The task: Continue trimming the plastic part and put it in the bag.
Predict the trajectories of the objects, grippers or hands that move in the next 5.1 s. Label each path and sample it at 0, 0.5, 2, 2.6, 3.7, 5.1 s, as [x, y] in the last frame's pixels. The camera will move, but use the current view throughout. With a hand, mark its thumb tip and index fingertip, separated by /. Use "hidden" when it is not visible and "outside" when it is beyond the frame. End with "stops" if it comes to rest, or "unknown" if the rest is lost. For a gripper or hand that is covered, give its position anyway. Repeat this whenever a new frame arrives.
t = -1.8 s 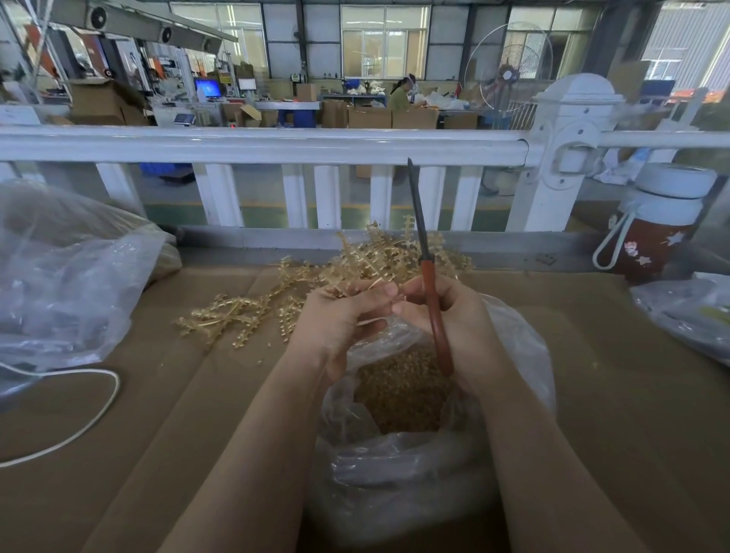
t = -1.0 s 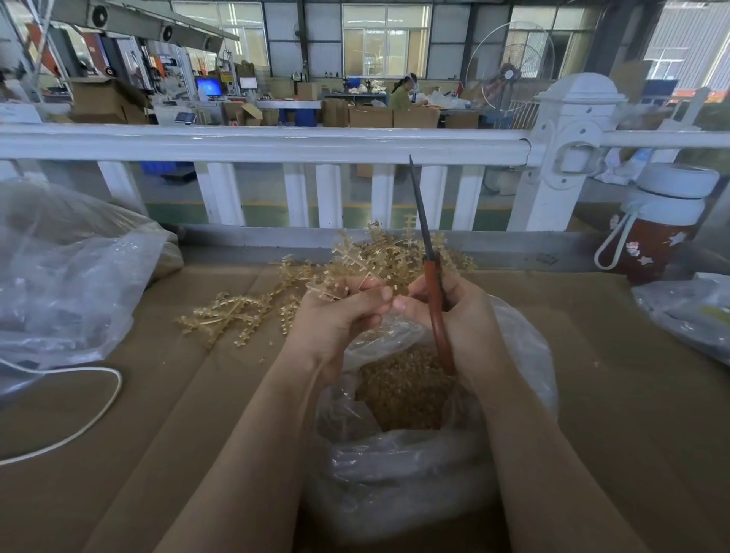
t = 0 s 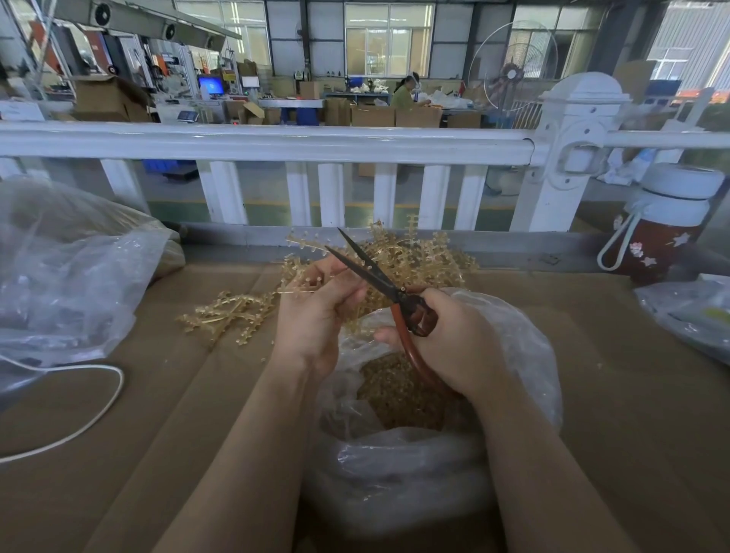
gold branched plastic part: [321, 261] [316, 265] [319, 267] [317, 268] [322, 272] [345, 280]
left hand: [364, 275]/[353, 265] [359, 273]/[356, 271] [354, 286]/[358, 282] [360, 283]/[364, 282] [364, 279]/[357, 283] [380, 291]/[376, 292]
right hand: [372, 332]/[398, 310] [373, 332]/[400, 317] [374, 328]/[401, 308] [373, 330]/[402, 312] [380, 324]/[401, 329] [383, 316]/[400, 313]

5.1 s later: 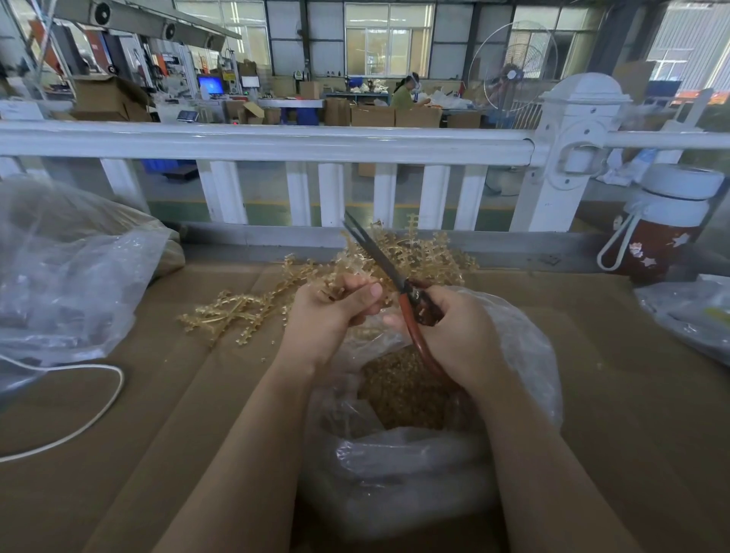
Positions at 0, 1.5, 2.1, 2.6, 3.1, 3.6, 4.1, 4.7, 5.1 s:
red-handled scissors: [408, 291] [404, 303] [404, 304] [405, 302] [404, 302] [410, 296] [420, 280] [417, 282] [406, 301]
gold branched plastic part: [344, 279] [319, 279] [320, 278] [321, 277] [319, 277] [323, 275] [356, 289] [362, 295] [342, 282]
left hand: [379, 290]/[376, 291] [364, 289]/[365, 291] [365, 292]/[367, 287] [364, 288]/[369, 286] [363, 289]/[367, 288] [355, 283]/[350, 278] [393, 307]/[391, 294] [383, 294]/[382, 295] [358, 282]/[369, 281]
right hand: [382, 316]/[400, 312] [378, 328]/[404, 317] [383, 327]/[401, 312] [377, 327]/[399, 312] [376, 325]/[399, 311] [380, 320]/[406, 315] [398, 304]/[402, 305] [388, 304]/[403, 305] [380, 327]/[404, 308]

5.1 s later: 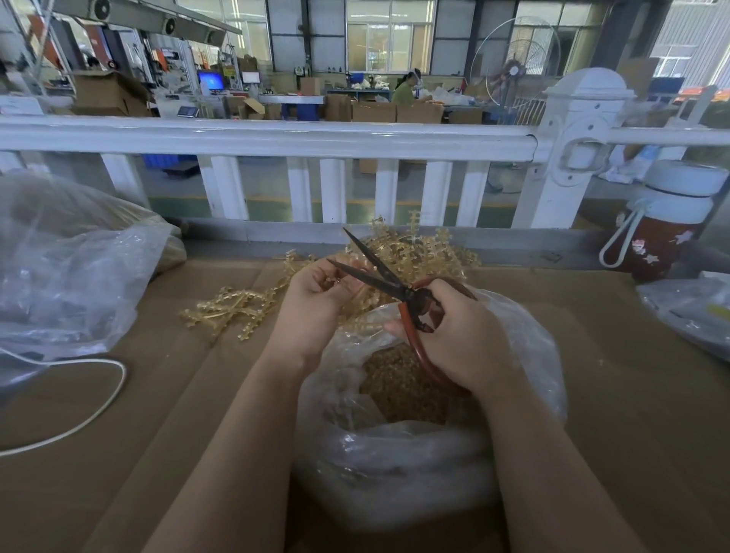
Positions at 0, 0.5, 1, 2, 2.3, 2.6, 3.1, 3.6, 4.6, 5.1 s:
red-handled scissors: [408, 296] [408, 297] [408, 297] [408, 297] [408, 296] [409, 296] [408, 297] [409, 296] [409, 295] [418, 282]
gold branched plastic part: [344, 277] [343, 276] [343, 275] [346, 277] [348, 278] [349, 277] [349, 273] [351, 272] [352, 272] [371, 283]
left hand: [361, 278]/[372, 276] [362, 274]/[369, 280] [361, 271]/[368, 279] [363, 276]/[372, 275] [371, 282]/[377, 280] [372, 279]/[377, 281] [355, 263]/[372, 269] [359, 268]/[378, 272] [355, 265]/[378, 270] [367, 271]/[377, 285]
right hand: [383, 323]/[406, 304] [381, 324]/[405, 307] [385, 318]/[407, 305] [382, 320]/[406, 303] [383, 319]/[405, 302] [382, 321]/[403, 302] [380, 322]/[402, 305] [379, 323]/[401, 310] [378, 320]/[406, 315] [392, 306]/[403, 306]

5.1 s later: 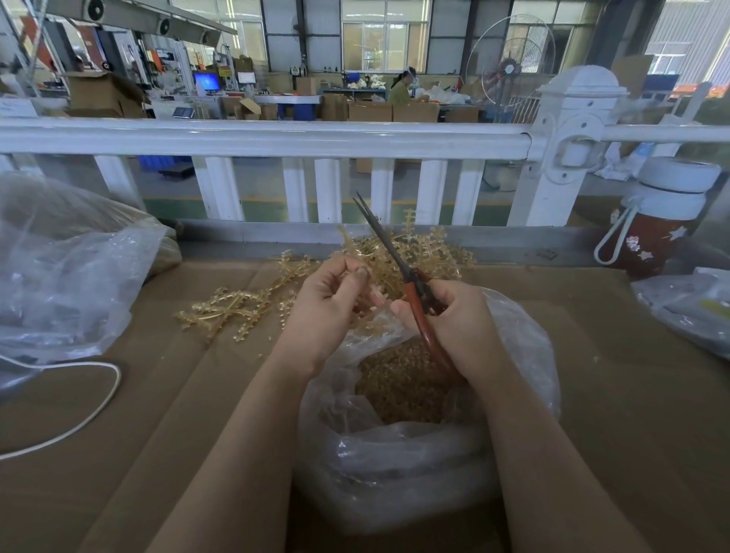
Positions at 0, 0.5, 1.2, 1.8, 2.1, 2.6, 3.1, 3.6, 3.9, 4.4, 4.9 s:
red-handled scissors: [412, 280] [434, 267] [442, 260] [431, 267] [425, 272] [403, 295] stops
gold branched plastic part: [365, 283] [390, 289] [392, 280] [368, 279] [344, 265] [325, 257] [321, 257] stops
left hand: [361, 270]/[371, 284] [379, 276]/[367, 279] [394, 289]/[390, 287] [398, 298]/[384, 286] [373, 282]/[349, 268] [361, 281]/[338, 259] [361, 277]/[340, 256] [365, 285]/[349, 266] [362, 287]/[351, 270] [359, 279]/[353, 269] [359, 279]/[357, 272]
right hand: [387, 305]/[397, 305] [406, 292]/[410, 296] [412, 284]/[415, 295] [406, 288]/[411, 298] [393, 293]/[410, 281] [376, 321]/[401, 301] [373, 322]/[395, 304] [376, 319]/[403, 304] stops

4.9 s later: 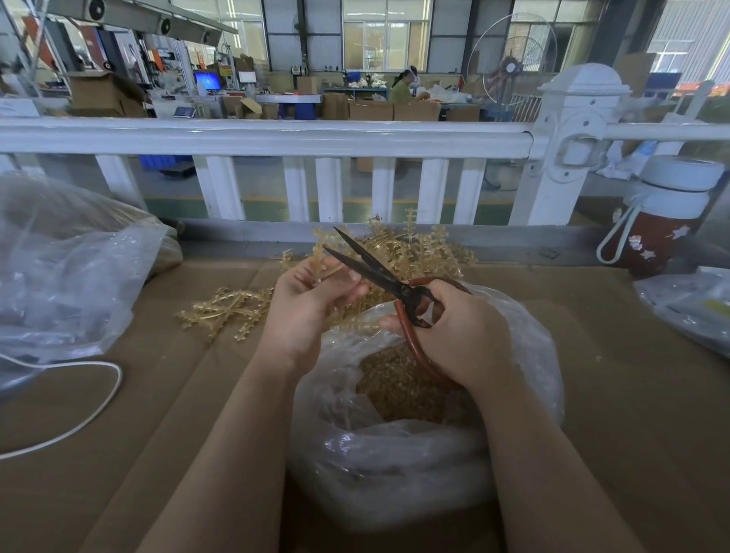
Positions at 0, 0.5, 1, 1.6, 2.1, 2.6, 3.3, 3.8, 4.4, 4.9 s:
red-handled scissors: [405, 293] [406, 292] [405, 293] [405, 292] [421, 270] [427, 266] [402, 293] stops
gold branched plastic part: [322, 260] [319, 261] [318, 262] [320, 261] [358, 276] [361, 271] [340, 270] [342, 267] stops
left hand: [360, 278]/[358, 272] [354, 279]/[358, 278] [353, 278]/[354, 277] [359, 276]/[360, 274] [391, 292]/[394, 287] [383, 284]/[381, 282] [355, 281]/[366, 273] [361, 276]/[364, 276] stops
right hand: [378, 316]/[404, 301] [383, 313]/[412, 307] [383, 312]/[415, 312] [379, 315]/[410, 314] [394, 294]/[402, 302] [401, 291]/[409, 295] [374, 325]/[410, 306] [379, 317]/[410, 307] [379, 314]/[408, 304] [378, 314]/[404, 304]

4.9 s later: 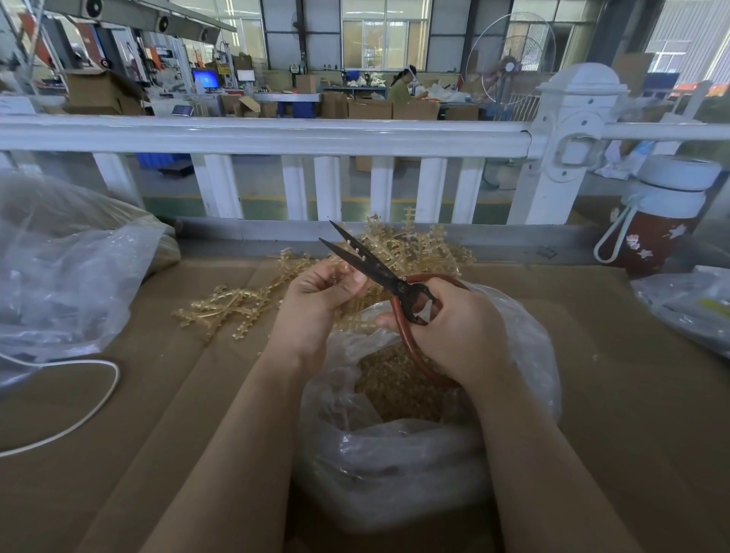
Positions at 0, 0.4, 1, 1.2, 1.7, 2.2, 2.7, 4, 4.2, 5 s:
red-handled scissors: [401, 290] [401, 290] [414, 279] [414, 277] [424, 268] [408, 284] [404, 289] stops
gold branched plastic part: [343, 266] [343, 266] [364, 282] [370, 286] [377, 284] [360, 278] [352, 278] stops
left hand: [364, 276]/[366, 278] [368, 276]/[367, 279] [378, 293]/[374, 288] [386, 301]/[385, 294] [380, 278]/[377, 284] [363, 275]/[360, 264] [353, 274]/[361, 271] [351, 280]/[359, 277] [352, 283]/[359, 279] [352, 276]/[364, 273]
right hand: [376, 313]/[402, 302] [373, 312]/[399, 300] [399, 294]/[409, 305] [398, 294]/[407, 303] [400, 285]/[417, 295] [383, 305]/[404, 303] [379, 312]/[412, 301] [378, 313]/[408, 304] stops

